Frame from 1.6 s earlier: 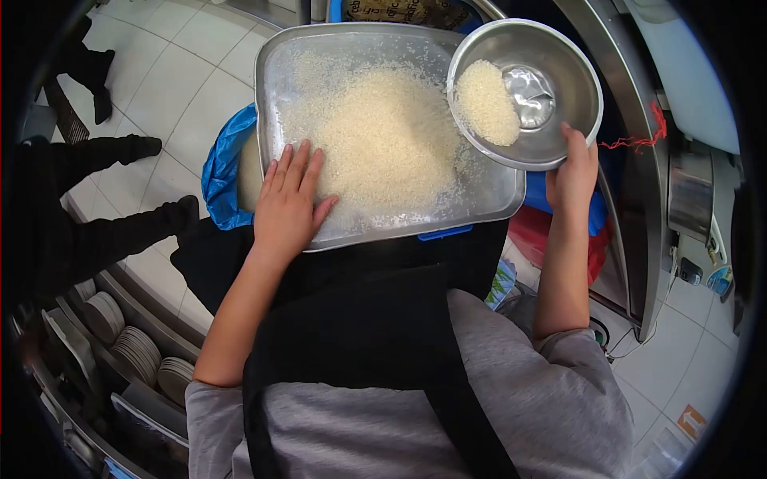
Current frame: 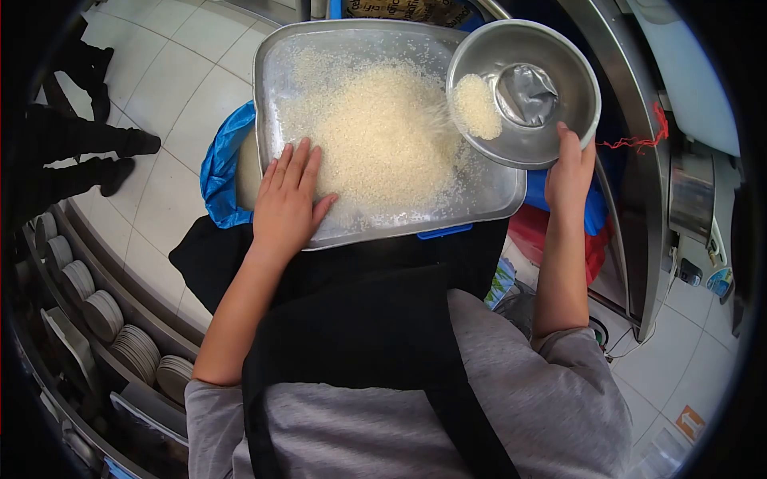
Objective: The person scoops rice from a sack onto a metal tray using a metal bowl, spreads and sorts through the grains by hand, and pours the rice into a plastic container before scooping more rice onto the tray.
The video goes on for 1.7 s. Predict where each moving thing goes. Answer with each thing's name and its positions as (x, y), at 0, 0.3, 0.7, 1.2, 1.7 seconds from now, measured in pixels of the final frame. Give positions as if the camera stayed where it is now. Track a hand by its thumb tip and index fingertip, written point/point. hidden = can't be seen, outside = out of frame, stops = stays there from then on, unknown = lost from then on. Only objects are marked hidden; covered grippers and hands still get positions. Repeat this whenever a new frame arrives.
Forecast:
round metal bowl: (524, 93) (524, 94) (521, 94) (520, 94) (505, 102)
right hand: (565, 125)/(564, 106) (567, 125)/(564, 104) (562, 125)/(563, 102) (555, 127)/(568, 93) (548, 148)/(568, 95)

